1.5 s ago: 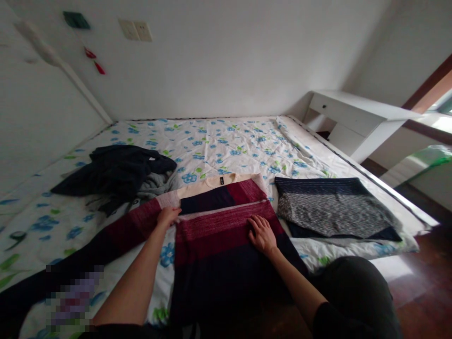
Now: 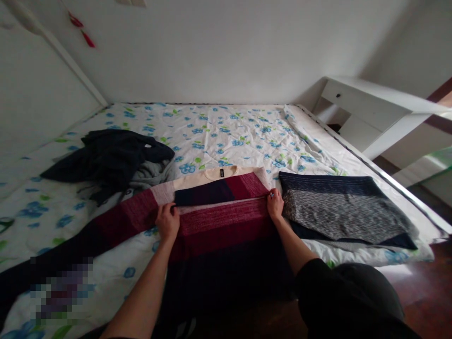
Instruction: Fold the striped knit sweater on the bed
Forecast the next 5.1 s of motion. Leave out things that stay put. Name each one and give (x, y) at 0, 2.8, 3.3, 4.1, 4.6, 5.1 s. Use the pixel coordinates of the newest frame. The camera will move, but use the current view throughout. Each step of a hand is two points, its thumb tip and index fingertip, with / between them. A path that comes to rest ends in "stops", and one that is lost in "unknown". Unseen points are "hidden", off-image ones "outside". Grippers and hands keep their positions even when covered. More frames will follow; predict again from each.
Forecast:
burgundy, cream and navy striped sweater: (225, 228) (231, 249) (228, 233) (227, 229) stops
left hand: (175, 207)/(177, 205) (242, 165)/(245, 154) (179, 220)/(175, 211) (170, 214)/(173, 211) stops
right hand: (270, 196)/(268, 192) (248, 240)/(241, 231) (257, 212)/(255, 208) (268, 185)/(267, 189) (271, 186)/(270, 190) (271, 191)/(270, 192)

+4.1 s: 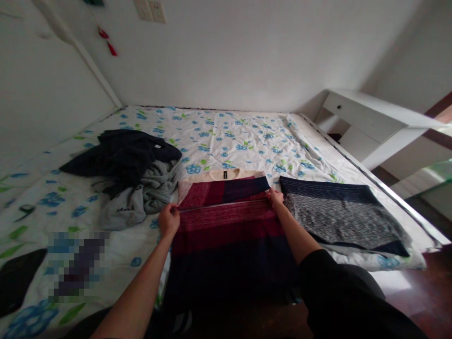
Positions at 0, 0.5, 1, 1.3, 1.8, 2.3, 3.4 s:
left hand: (176, 210)/(178, 208) (176, 211)/(178, 209) (177, 212)/(177, 210) (180, 212)/(182, 209) (187, 206)/(189, 206) (233, 200)/(235, 191) (206, 196)/(194, 188)
right hand: (269, 188)/(267, 192) (272, 189)/(270, 192) (271, 194)/(271, 195) (256, 196)/(254, 189) (253, 203)/(254, 192) stops

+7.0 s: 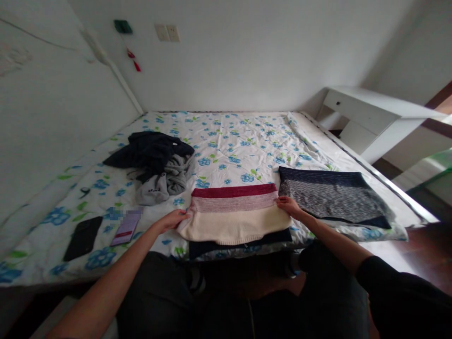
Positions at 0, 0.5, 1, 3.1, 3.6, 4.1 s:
right hand: (275, 205)/(276, 200) (275, 208)/(279, 202) (279, 212)/(279, 204) (276, 194)/(276, 194) (276, 218)/(280, 212) (285, 217)/(286, 213)

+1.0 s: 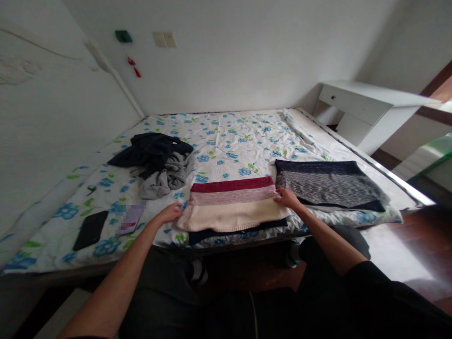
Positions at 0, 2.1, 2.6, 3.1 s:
left hand: (189, 211)/(187, 205) (199, 189)/(192, 193) (189, 218)/(186, 216) unknown
right hand: (275, 200)/(274, 193) (272, 185)/(273, 185) (272, 206)/(276, 201) (280, 205)/(281, 202)

